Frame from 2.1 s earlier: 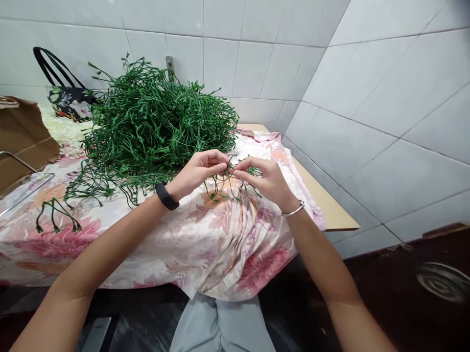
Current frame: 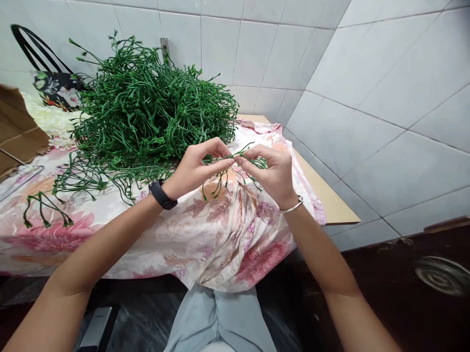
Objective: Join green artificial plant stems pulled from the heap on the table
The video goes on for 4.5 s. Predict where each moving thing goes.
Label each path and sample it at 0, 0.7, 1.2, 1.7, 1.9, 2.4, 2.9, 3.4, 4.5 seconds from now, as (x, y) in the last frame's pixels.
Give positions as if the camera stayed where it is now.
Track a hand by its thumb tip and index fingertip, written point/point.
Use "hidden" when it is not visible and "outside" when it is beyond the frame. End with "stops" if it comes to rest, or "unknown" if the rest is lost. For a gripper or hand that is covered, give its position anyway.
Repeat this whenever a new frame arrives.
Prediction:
left hand: (236, 161)/(231, 160) (234, 175)/(232, 156) (233, 167)/(229, 169) (230, 157)/(228, 164) (231, 155)/(230, 162) (231, 151)/(228, 154) (234, 154)/(232, 153) (235, 156)/(228, 159) (232, 169)/(232, 165)
right hand: (240, 159)/(241, 162) (238, 163)/(238, 165) (236, 169)/(235, 173) (235, 163)/(238, 167) (235, 163)/(237, 171) (251, 145)/(253, 147) (239, 154)/(237, 156) (235, 164)/(234, 154) (234, 168)/(238, 167)

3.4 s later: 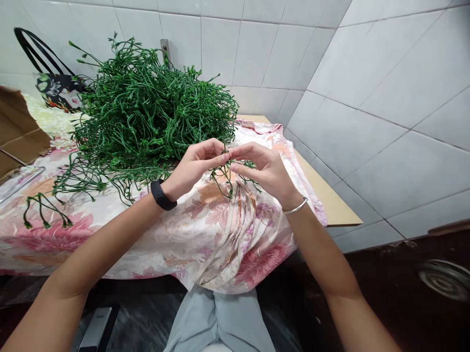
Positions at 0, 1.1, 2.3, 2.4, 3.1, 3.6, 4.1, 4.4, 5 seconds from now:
green branching artificial plant stem: (225, 164) (226, 166) (227, 166) (228, 165) (225, 171) (226, 167) (219, 177) (217, 168) (221, 163)
left hand: (233, 156)/(226, 160) (231, 170)/(230, 166) (228, 174)/(220, 176) (229, 171)/(219, 174) (234, 159)/(227, 171) (236, 165)/(229, 172) (227, 166)/(219, 176) (227, 150)/(226, 160) (223, 144)/(232, 150)
right hand: (234, 165)/(233, 155) (233, 169)/(236, 168) (232, 172)/(234, 176) (232, 169)/(235, 175) (245, 152)/(248, 161) (238, 162)/(236, 166) (269, 139)/(265, 150) (257, 152)/(251, 152) (226, 169)/(227, 167)

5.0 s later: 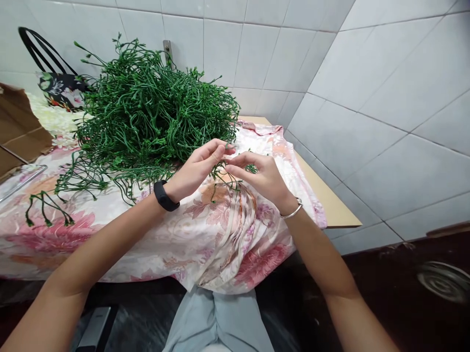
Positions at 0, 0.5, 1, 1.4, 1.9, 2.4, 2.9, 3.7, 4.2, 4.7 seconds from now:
green branching artificial plant stem: (223, 164) (229, 161) (230, 160) (229, 161) (229, 165) (233, 165) (232, 164) (232, 160) (232, 167) (231, 170)
left hand: (226, 145)/(234, 151) (237, 167)/(235, 162) (237, 169)/(229, 160) (236, 167)/(230, 160) (232, 166)/(234, 165) (231, 167)/(227, 175) (229, 164)/(223, 174) (231, 161)/(228, 166) (232, 169)/(228, 173) (227, 172)/(229, 169)
right hand: (228, 169)/(228, 168) (237, 165)/(235, 164) (239, 163)/(241, 161) (239, 167)/(243, 170) (233, 172)/(231, 165) (232, 171)/(233, 168) (233, 166)/(231, 169) (236, 162)/(234, 166) (235, 171)/(239, 173) (234, 169)/(230, 172)

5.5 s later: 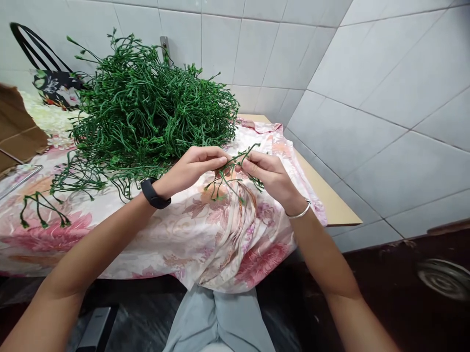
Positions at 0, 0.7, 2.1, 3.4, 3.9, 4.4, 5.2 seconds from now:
green branching artificial plant stem: (231, 163) (231, 169) (219, 159) (228, 161) (229, 166) stops
left hand: (230, 160)/(231, 168) (233, 171)/(233, 170) (221, 152)/(224, 147) (230, 164)/(228, 165) (227, 166)/(230, 168) (225, 163)/(227, 167) (222, 162)/(225, 170)
right hand: (239, 160)/(238, 171) (240, 169)/(236, 173) (250, 150)/(242, 148) (236, 165)/(230, 164) (230, 171)/(232, 173) (229, 166)/(240, 175) (229, 166)/(236, 177)

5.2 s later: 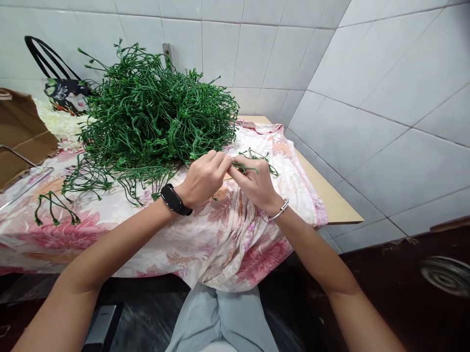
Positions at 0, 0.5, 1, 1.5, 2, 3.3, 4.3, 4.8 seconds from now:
green branching artificial plant stem: (232, 164) (217, 151) (218, 155) (227, 164) (229, 162) (231, 172) (234, 173) (210, 156)
left hand: (223, 162)/(227, 169) (213, 144)/(212, 150) (226, 153)/(223, 156) (231, 171)/(225, 163) (228, 173)/(226, 171) (231, 178)/(223, 183) (231, 175)/(225, 180) (217, 153)/(206, 165)
right hand: (230, 165)/(237, 176) (249, 149)/(249, 157) (247, 150)/(240, 147) (236, 163)/(236, 167) (234, 169)/(234, 167) (230, 179)/(235, 187) (230, 174)/(236, 183) (240, 162)/(247, 172)

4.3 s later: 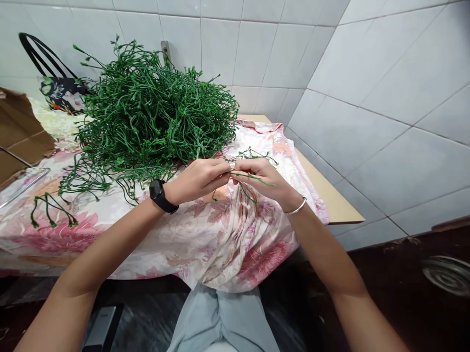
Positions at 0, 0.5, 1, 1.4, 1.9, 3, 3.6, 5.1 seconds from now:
green branching artificial plant stem: (234, 173) (209, 156) (211, 147) (223, 160) (242, 151) (270, 118) (259, 133) (207, 137)
left hand: (230, 175)/(225, 180) (216, 153)/(205, 165) (215, 141)/(228, 147) (226, 153)/(235, 163) (226, 156)/(229, 142) (209, 129)/(217, 144) (213, 133)/(221, 139) (200, 126)/(205, 128)
right hand: (230, 174)/(236, 183) (240, 162)/(247, 172) (260, 150)/(258, 142) (243, 155)/(239, 142) (254, 149)/(248, 148) (312, 127)/(305, 128) (302, 127)/(298, 131) (281, 136)/(286, 131)

